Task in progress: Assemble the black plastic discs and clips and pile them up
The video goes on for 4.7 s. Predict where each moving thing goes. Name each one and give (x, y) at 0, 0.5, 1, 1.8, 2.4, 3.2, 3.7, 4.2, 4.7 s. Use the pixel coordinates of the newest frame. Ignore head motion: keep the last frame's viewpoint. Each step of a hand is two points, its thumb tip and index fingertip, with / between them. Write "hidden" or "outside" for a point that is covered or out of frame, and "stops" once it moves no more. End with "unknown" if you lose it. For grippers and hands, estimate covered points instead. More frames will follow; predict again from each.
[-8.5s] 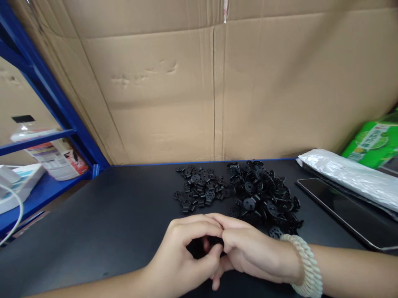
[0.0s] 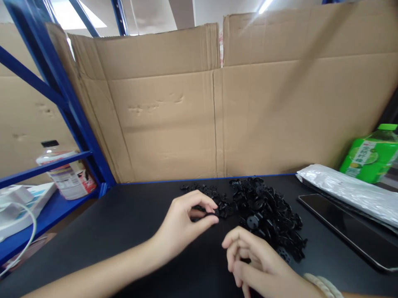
black plastic disc clip: (211, 214) (232, 243) (234, 256) (237, 262) (237, 268) (241, 270) hidden hidden hidden
black plastic disc clip: hidden (187, 231) (187, 231) (187, 231) (187, 231) (187, 231) (187, 231) (187, 231) (204, 241)
left hand: (214, 219)/(215, 215) (231, 255)/(237, 241) (237, 264)/(243, 251) (240, 270)/(253, 260) (243, 274)/(255, 264) (232, 264)/(237, 259) (223, 266)/(237, 261) (230, 269)/(248, 273) (195, 242)/(199, 246)
right hand: (229, 271)/(224, 254) (231, 247)/(228, 257) (237, 267)/(225, 258) (247, 274)/(232, 267) (250, 282)/(232, 273) (246, 276)/(232, 267) (272, 206)/(264, 192) (277, 177)/(265, 172) (262, 270)/(249, 278)

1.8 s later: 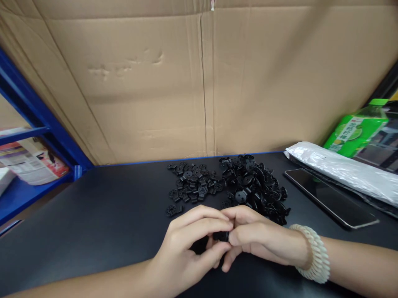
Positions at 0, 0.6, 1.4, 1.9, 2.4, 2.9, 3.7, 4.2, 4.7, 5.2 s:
black plastic disc clip: (222, 237) (222, 242) (226, 244) hidden hidden hidden hidden hidden hidden hidden
black plastic disc clip: (172, 211) (172, 211) (172, 211) (172, 211) (172, 211) (190, 220) (225, 238) (228, 234) (230, 243) (230, 238)
left hand: (226, 243)/(238, 234) (229, 247)/(241, 237) (217, 239)/(223, 235) (208, 242)/(223, 238) (215, 244)/(233, 247) (180, 221)/(185, 224) (222, 246)/(230, 234) (230, 246)/(231, 228) (233, 252)/(241, 243) (231, 249)/(241, 238)
right hand: (232, 248)/(217, 242) (234, 254)/(217, 247) (231, 249)/(217, 242) (261, 181)/(254, 168) (267, 152)/(255, 148) (248, 243)/(234, 253) (223, 247)/(226, 256) (223, 241)/(214, 245) (235, 250)/(228, 249) (238, 254)/(221, 244)

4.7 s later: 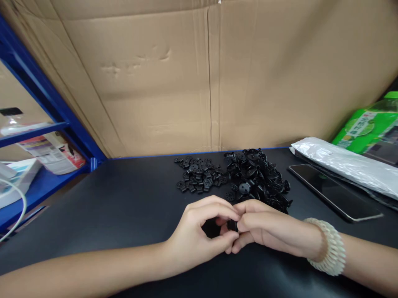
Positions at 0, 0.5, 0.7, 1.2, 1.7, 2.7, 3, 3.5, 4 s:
left hand: (236, 234)/(243, 226) (234, 231)/(243, 222) (237, 233)/(245, 224) (228, 226)/(231, 222) (220, 209)/(221, 206) (219, 222)/(217, 199) (222, 231)/(219, 207) (218, 218)/(228, 204) (220, 220)/(223, 218)
right hand: (238, 231)/(231, 230) (240, 234)/(224, 226) (240, 236)/(226, 227) (241, 241)/(224, 225) (250, 211)/(237, 190) (241, 230)/(249, 260) (237, 236)/(239, 270) (243, 232)/(263, 256) (249, 233)/(265, 250)

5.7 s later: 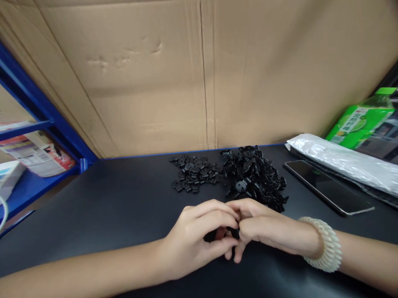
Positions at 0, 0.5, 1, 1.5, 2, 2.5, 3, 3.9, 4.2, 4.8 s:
black plastic disc clip: (234, 232) (234, 229) (229, 220) (229, 218) (226, 216) (232, 225) (231, 228) (268, 174) hidden hidden
left hand: (237, 240)/(240, 235) (232, 234)/(240, 229) (227, 223)/(230, 221) (224, 213)/(226, 212) (230, 226)/(230, 213) (237, 235)/(238, 223) (242, 242)/(239, 232) (223, 236)/(239, 233) (221, 232)/(233, 230) (210, 210)/(204, 200)
right hand: (242, 243)/(223, 233) (242, 240)/(217, 230) (228, 223)/(220, 226) (228, 209)/(226, 218) (227, 218)/(224, 219) (234, 234)/(221, 238) (228, 242)/(217, 253) (261, 171)/(250, 170) (266, 168)/(259, 164) (240, 234)/(229, 239)

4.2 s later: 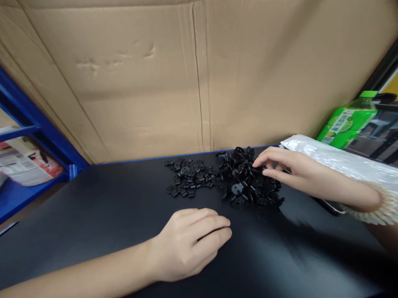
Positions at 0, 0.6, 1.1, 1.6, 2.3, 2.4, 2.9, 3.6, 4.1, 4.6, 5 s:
black plastic disc clip: hidden hidden (201, 217) (217, 230) (221, 238) (221, 238) (224, 230) (259, 167) stops
black plastic disc clip: hidden hidden hidden hidden hidden hidden hidden hidden hidden (173, 191) (221, 230)
left hand: (218, 239)/(231, 236) (207, 215)/(201, 205) (207, 224)/(209, 210) (226, 244)/(225, 225) (228, 248)/(231, 242) (226, 246)/(230, 240) (205, 217)/(211, 218) (212, 229)/(227, 221) (187, 197)/(189, 190) (178, 200)/(182, 189) (228, 247)/(227, 223)
right hand: (262, 170)/(255, 167) (237, 239)/(227, 246) (233, 236)/(226, 247) (224, 242)/(212, 228) (232, 249)/(212, 246) (232, 247)/(213, 245) (239, 255)/(215, 236) (265, 170)/(247, 154) (258, 214)/(237, 205) (233, 246)/(217, 236) (225, 244)/(215, 238)

